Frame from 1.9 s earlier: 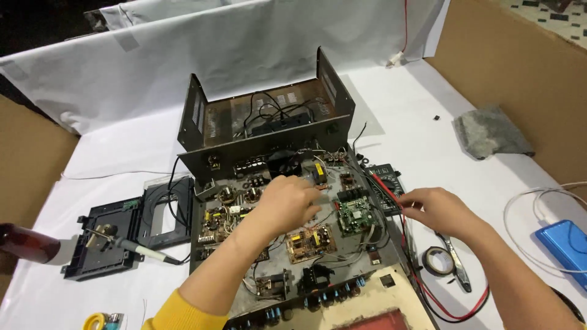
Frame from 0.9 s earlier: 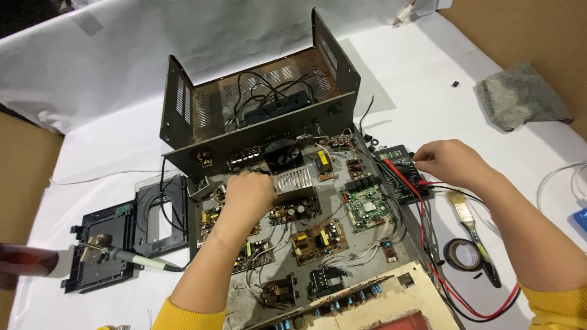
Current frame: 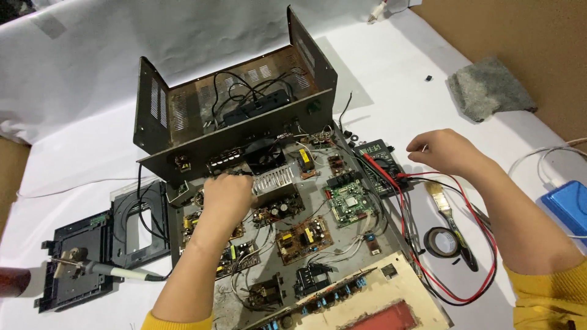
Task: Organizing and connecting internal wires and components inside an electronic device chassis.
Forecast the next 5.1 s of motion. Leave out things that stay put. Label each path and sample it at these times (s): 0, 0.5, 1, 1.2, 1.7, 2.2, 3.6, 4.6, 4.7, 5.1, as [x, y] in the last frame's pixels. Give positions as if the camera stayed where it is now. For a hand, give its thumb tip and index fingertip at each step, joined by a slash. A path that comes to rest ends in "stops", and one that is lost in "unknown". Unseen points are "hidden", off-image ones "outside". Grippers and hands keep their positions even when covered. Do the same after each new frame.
thin white wire: [303, 145] [303, 145] [303, 145] [303, 145] [303, 145] [297, 137] [304, 118] [305, 125] stops
left hand: [252, 200]/[247, 192] [252, 199]/[247, 194] [249, 200]/[230, 196] [246, 210]/[225, 204] [216, 230]/[203, 222] [196, 234]/[186, 222] [314, 165]/[313, 166] [303, 159]/[315, 154] [305, 159]/[314, 155] [319, 161]/[318, 168]
right hand: [412, 156]/[410, 152] [405, 178]/[402, 174] [448, 229]/[445, 230] [426, 212]/[420, 199] [318, 151]/[322, 140] [318, 141]/[328, 145] [329, 129]/[325, 122] [328, 135]/[325, 132] [328, 135]/[323, 129] [329, 141]/[325, 135]

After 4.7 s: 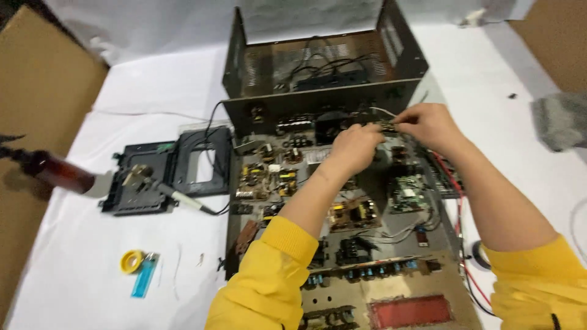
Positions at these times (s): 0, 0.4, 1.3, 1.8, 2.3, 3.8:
left hand: [370, 144]/[380, 142] [381, 150]/[379, 156] [383, 155]/[382, 139] [391, 145]/[386, 146] [385, 145]/[381, 144] [364, 143]/[367, 132]
right hand: [398, 127]/[395, 121] [400, 132]/[396, 126] [398, 150]/[394, 144] [396, 144]/[393, 139] [390, 141]/[391, 138] [393, 126]/[390, 133]

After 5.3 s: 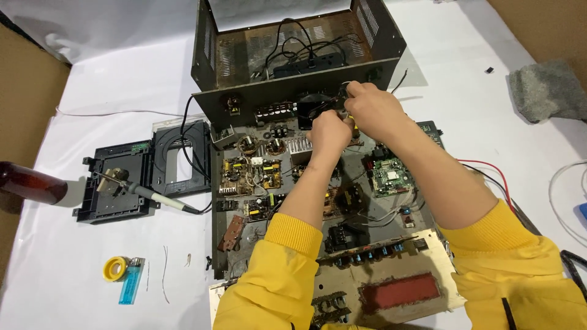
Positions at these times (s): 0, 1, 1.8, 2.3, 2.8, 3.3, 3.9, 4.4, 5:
thin white wire: [347, 83] [353, 76] [360, 81] [362, 81] [362, 80] [361, 82] [351, 75] [358, 81] [357, 82]
left hand: [345, 122]/[339, 122] [347, 112]/[344, 105] [368, 111]/[369, 113] [367, 112]/[368, 115] [368, 112]/[369, 115] [365, 112]/[368, 113] [359, 103]/[360, 108] [361, 112]/[360, 112] [357, 113]/[358, 112]
right hand: [353, 107]/[355, 115] [368, 95]/[366, 101] [373, 117]/[373, 115] [368, 121]/[367, 122] [366, 121]/[369, 124] [368, 124]/[373, 128] [385, 132]/[385, 135] [478, 160]/[478, 161] [450, 135]/[450, 132]

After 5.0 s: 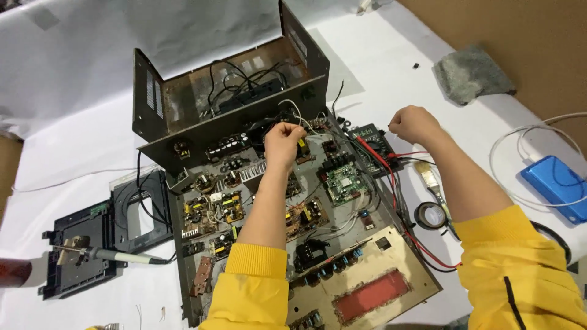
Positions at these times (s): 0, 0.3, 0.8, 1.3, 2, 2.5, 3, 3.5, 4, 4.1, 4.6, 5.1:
thin white wire: [293, 103] [294, 103] [295, 104] [296, 104] [300, 102] [307, 99] [308, 103] [307, 105] [304, 106] [303, 107] [301, 113] [306, 116]
left hand: [300, 131]/[301, 129] [300, 130]/[302, 130] [302, 131]/[304, 131] [306, 132]/[305, 132] [311, 132]/[315, 128] [279, 121]/[273, 111] [269, 136]/[263, 128] [270, 133]/[265, 124] [268, 134]/[260, 126] [264, 133]/[257, 127] [262, 127]/[263, 130] [261, 126]/[261, 131]
right hand: [392, 132]/[392, 128] [388, 134]/[388, 126] [386, 133]/[386, 130] [394, 123]/[391, 122] [310, 116]/[311, 114] [323, 111]/[320, 102] [322, 118]/[320, 111] [320, 120]/[316, 114] [317, 123]/[312, 118] [316, 125]/[312, 120] [314, 128]/[310, 123] [320, 126]/[318, 120]

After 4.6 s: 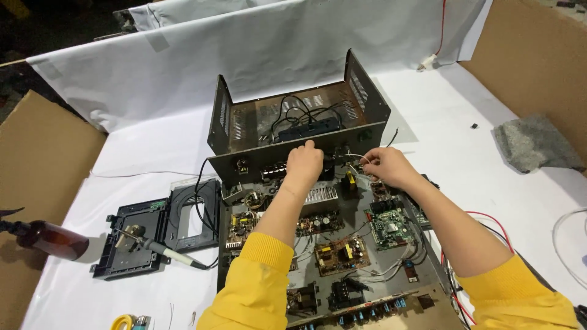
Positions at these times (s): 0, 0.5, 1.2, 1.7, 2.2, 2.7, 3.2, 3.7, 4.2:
thin white wire: [355, 155] [359, 158] [361, 154] [361, 162] [364, 151] [361, 146] [360, 140] [356, 141] [356, 144]
left hand: [314, 160]/[314, 163] [314, 160]/[312, 164] [312, 159]/[311, 163] [312, 160]/[311, 163] [362, 187]/[360, 191] [369, 184]/[366, 183] [357, 178]/[361, 167] [359, 176]/[359, 175] [360, 182]/[361, 180]
right hand: [366, 170]/[362, 165] [371, 170]/[370, 164] [373, 170]/[372, 166] [376, 185]/[369, 181] [374, 170]/[372, 159] [375, 164]/[373, 157] [374, 149]/[373, 148] [370, 162]/[370, 156] [367, 168]/[368, 160]

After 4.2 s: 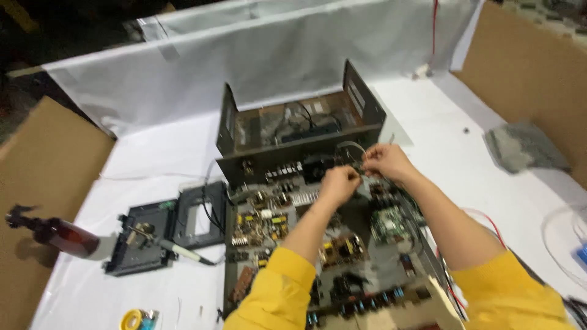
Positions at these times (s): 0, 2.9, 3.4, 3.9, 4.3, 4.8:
right hand: [363, 166]/[364, 159] outside [426, 324]/[420, 311] [462, 279]/[453, 269] [460, 271]/[451, 262] [378, 184]/[377, 179]

